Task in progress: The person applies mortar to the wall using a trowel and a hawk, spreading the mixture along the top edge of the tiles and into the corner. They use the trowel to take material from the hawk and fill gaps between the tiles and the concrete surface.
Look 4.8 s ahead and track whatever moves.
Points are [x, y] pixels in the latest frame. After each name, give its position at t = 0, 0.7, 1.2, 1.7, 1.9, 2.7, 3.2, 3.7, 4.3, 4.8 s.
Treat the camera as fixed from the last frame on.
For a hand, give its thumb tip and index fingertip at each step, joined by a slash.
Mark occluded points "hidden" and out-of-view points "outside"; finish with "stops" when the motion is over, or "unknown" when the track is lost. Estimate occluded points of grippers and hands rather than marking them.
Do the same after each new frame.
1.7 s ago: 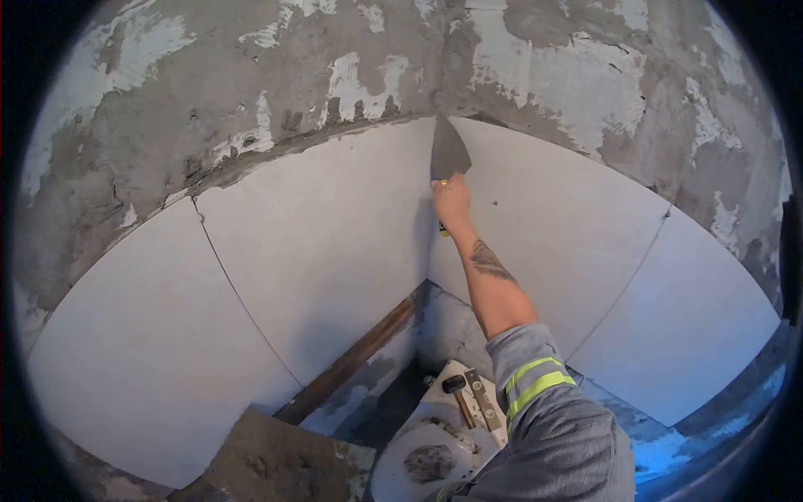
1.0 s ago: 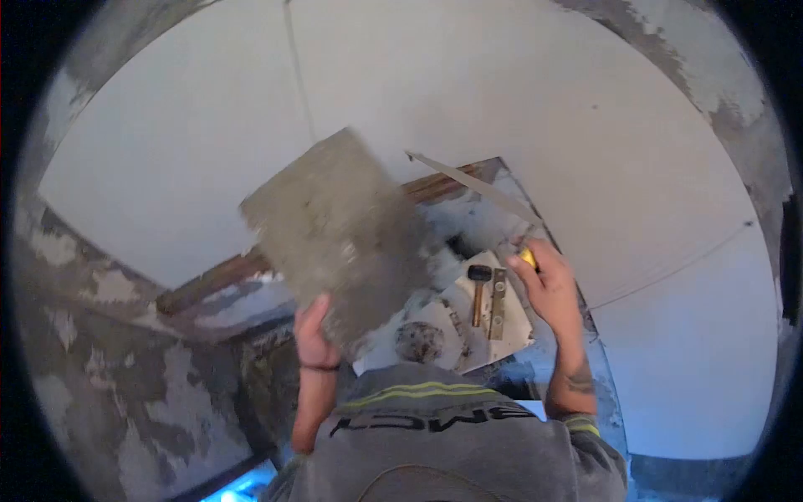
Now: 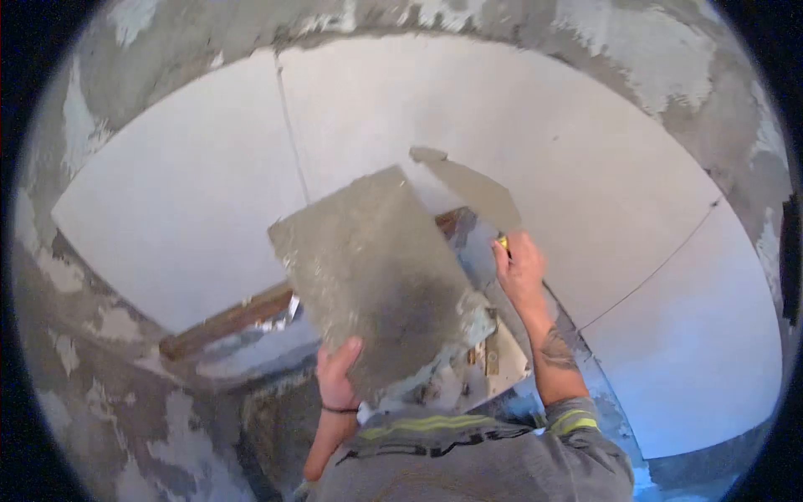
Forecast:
pointed trowel with yellow and blue handle: [479, 197] [516, 62] [510, 63] [550, 83] [559, 41] [535, 29] [534, 30] [533, 29] [529, 26] [527, 28]
rectangular mortar-covered hawk board: [376, 279] [307, 310] [300, 303] [310, 301] [314, 295] [295, 300] [297, 303] stops
left hand: [354, 342]/[347, 325] [295, 366]/[307, 384] [289, 356]/[291, 349] [293, 344]/[294, 338] [296, 338]/[299, 331] [283, 340]/[289, 334] [286, 343]/[292, 342] stops
right hand: [493, 243]/[504, 237] [520, 68]/[505, 77] [525, 70]/[505, 77] [558, 87]/[567, 102] [585, 62]/[588, 63] [553, 31]/[556, 33] [551, 32]/[553, 35] [553, 32]/[555, 34] [545, 27]/[547, 28] [545, 23]/[548, 25]

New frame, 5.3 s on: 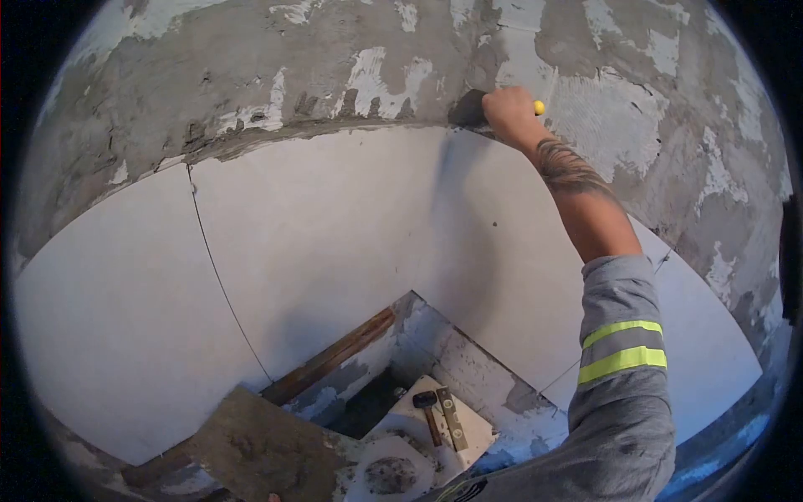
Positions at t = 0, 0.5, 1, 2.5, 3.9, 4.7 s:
pointed trowel with yellow and blue handle: [474, 108] [472, 105] [471, 108] [459, 104] [253, 92] [168, 111]
rectangular mortar-covered hawk board: [269, 452] [270, 450] [270, 452] [274, 462] [260, 501] [270, 471]
left hand: [272, 496]/[273, 488] [274, 493]/[274, 485] [274, 495]/[280, 490] outside/[268, 493] outside [271, 499]/[264, 475]
right hand: [496, 110]/[495, 109] [493, 100]/[494, 101] [491, 101]/[494, 102] [482, 104]/[485, 105] [321, 43]/[309, 31] [224, 48]/[213, 37]

